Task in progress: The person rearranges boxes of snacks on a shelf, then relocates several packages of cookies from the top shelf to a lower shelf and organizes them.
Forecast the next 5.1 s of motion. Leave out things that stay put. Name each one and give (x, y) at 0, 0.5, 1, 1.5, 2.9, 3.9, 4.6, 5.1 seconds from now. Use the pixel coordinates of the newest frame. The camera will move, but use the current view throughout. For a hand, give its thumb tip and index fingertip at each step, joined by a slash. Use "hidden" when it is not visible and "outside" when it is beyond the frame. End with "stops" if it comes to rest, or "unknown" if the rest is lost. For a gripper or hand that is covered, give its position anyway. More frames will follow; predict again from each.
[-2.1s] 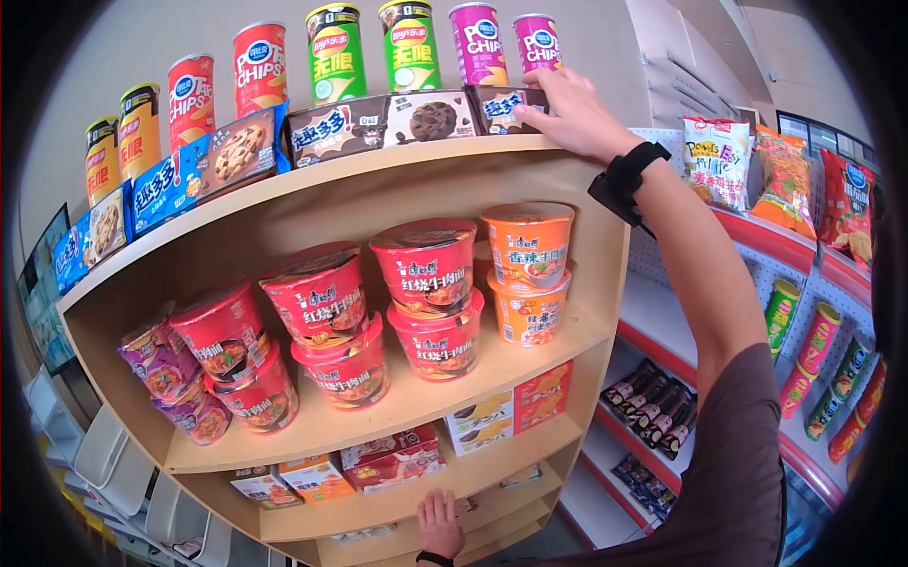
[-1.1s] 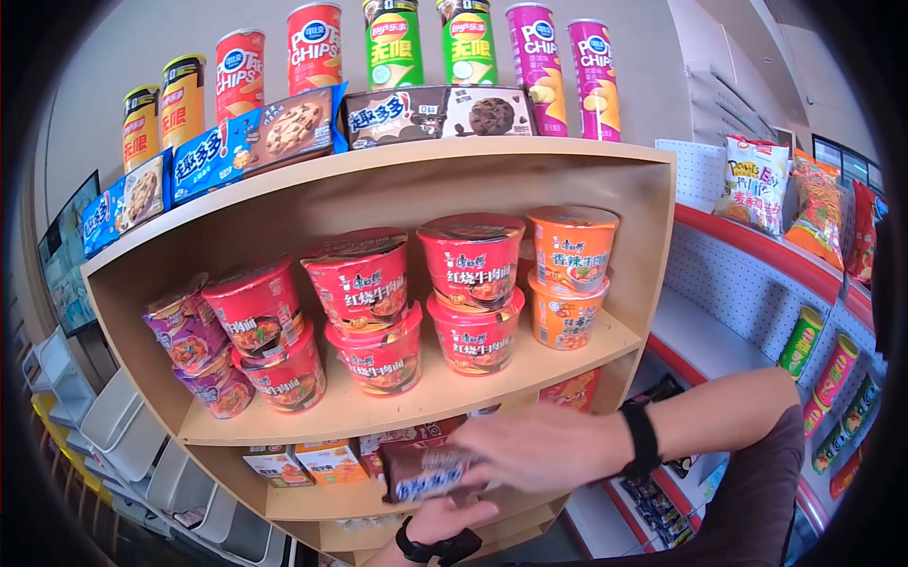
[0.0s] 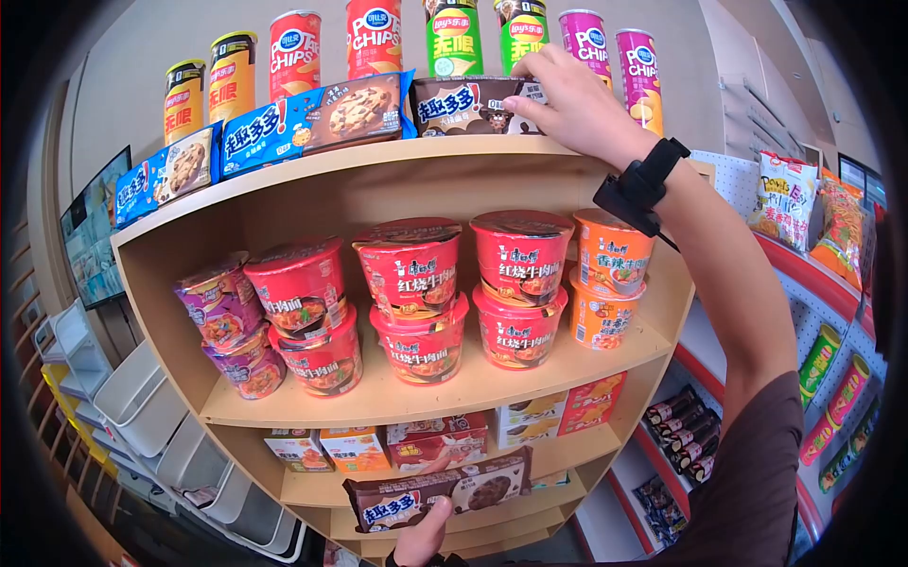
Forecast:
brown cookie package: (497, 108) (537, 100) (441, 475) (384, 488) hidden hidden hidden hidden
blue cookie package: (312, 123) (312, 123) (312, 123) (312, 123) (337, 484) (261, 508) (352, 517) (544, 539)
blue cookie package: (166, 177) (166, 177) (166, 177) (166, 177) (166, 177) (153, 181) (197, 390) (667, 474)
left hand: (441, 499)/(438, 463) (437, 485)/(436, 456) (471, 505)/(467, 465) (381, 507)/(371, 469) (374, 507)/(363, 469) (292, 528)/(286, 508) (370, 536)/(357, 503) (517, 555)/(534, 523)
right hand: (513, 96)/(520, 75) (588, 82)/(597, 70) (468, 446)/(470, 431) (285, 189)/(282, 160) (355, 463)/(358, 442) (159, 181)/(173, 142) (261, 375)/(230, 352) (678, 500)/(699, 475)

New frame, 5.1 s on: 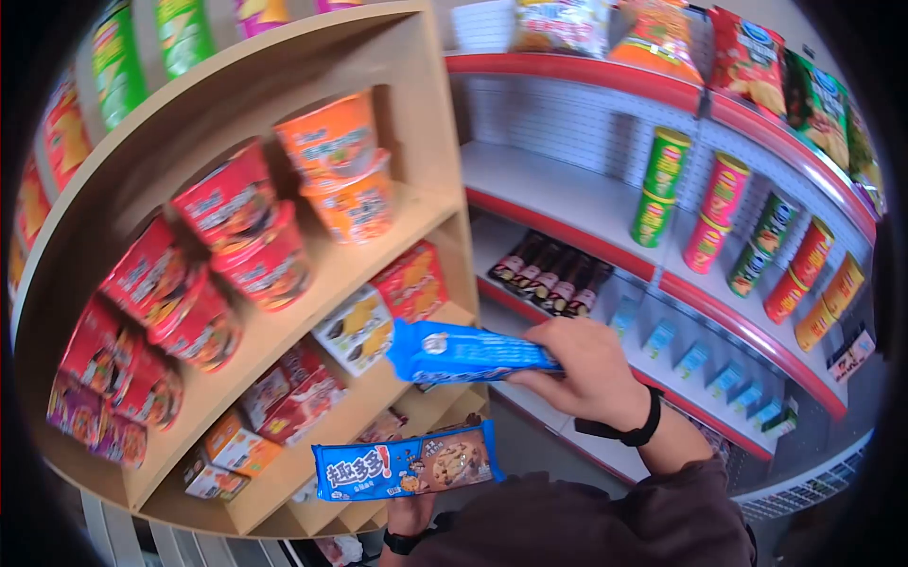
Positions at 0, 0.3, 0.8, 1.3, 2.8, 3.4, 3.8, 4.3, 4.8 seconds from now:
brown cookie package: hidden hidden hidden hidden hidden hidden hidden (542, 269) (537, 250)
brown cookie package: hidden hidden hidden hidden (545, 256) (541, 258) (539, 231) (569, 173) (577, 163)
blue cookie package: (407, 465) (519, 413) (557, 330) (546, 286) (552, 170) (582, 162) stops
blue cookie package: (485, 354) (626, 297) (584, 207) (575, 176) (583, 164) stops
left hand: (403, 487)/(409, 444) (492, 443)/(506, 399) (535, 362)/(552, 330) (530, 312)/(549, 289) (534, 274)/(546, 268) (531, 278)/(542, 272) (527, 268)/(541, 259) (535, 275)/(545, 265) (519, 259)/(542, 255)
right hand: (518, 379)/(530, 343) (645, 330)/(661, 305) (603, 235)/(617, 215) (578, 181)/(586, 170) (562, 189)/(565, 166) (554, 198)/(555, 175) (546, 263)/(539, 227) (576, 196)/(565, 176) (544, 268)/(536, 235)

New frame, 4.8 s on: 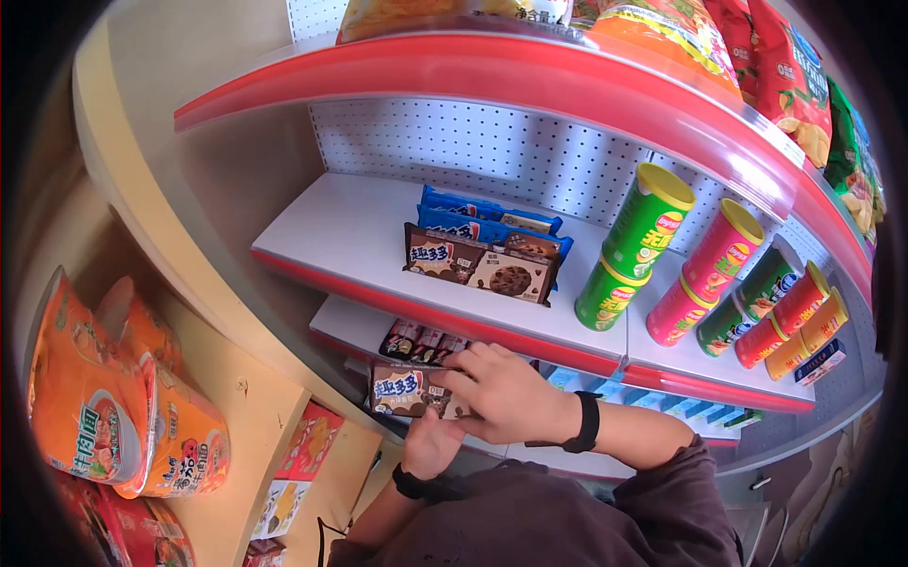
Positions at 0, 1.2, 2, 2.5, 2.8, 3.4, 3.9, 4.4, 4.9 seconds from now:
brown cookie package: (445, 393) (477, 274) (483, 261) (488, 266) (488, 266) (488, 266) (488, 266) (479, 264) (477, 264)
brown cookie package: (480, 264) (480, 264) (480, 264) (480, 264) (480, 264) (480, 264) (480, 264) (488, 237) (486, 236)
left hand: (421, 406)/(451, 373) (453, 418)/(473, 388) (448, 423)/(471, 394) (453, 419)/(465, 405) (462, 419)/(468, 418) (477, 354)/(476, 342) (386, 201)/(367, 203) (387, 183)/(406, 201) (401, 188)/(428, 201)
right hand: (462, 420)/(439, 381) (486, 298)/(468, 273) (482, 281)/(470, 259) (506, 410)/(504, 395) (551, 458)/(552, 447) (542, 437)/(545, 414) (518, 269)/(578, 231) (518, 257)/(568, 239) (511, 269)/(557, 236)

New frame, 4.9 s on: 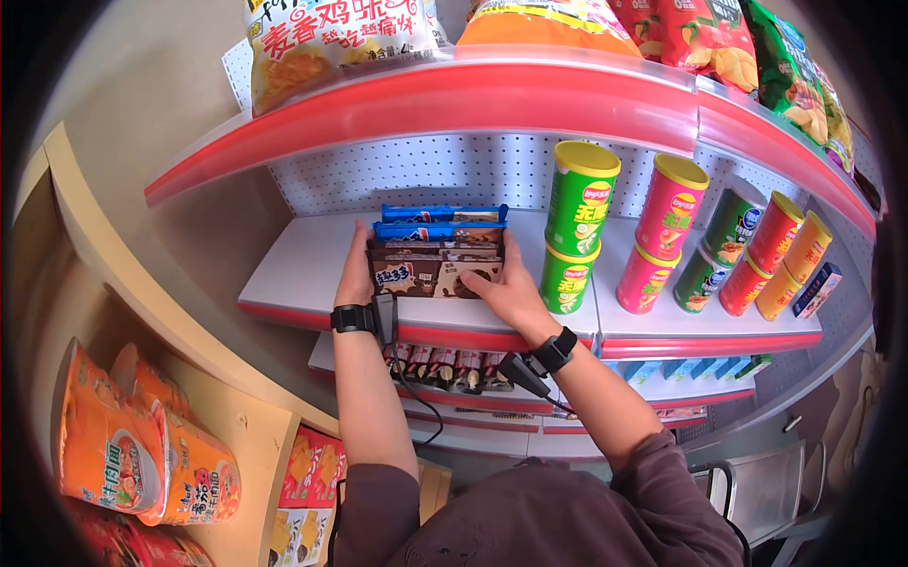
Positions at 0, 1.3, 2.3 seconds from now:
left hand: (356, 220)/(386, 227) (381, 256)/(351, 250) (454, 354)/(452, 346)
right hand: (466, 273)/(508, 232) (476, 307)/(521, 244) (606, 498)/(614, 494)

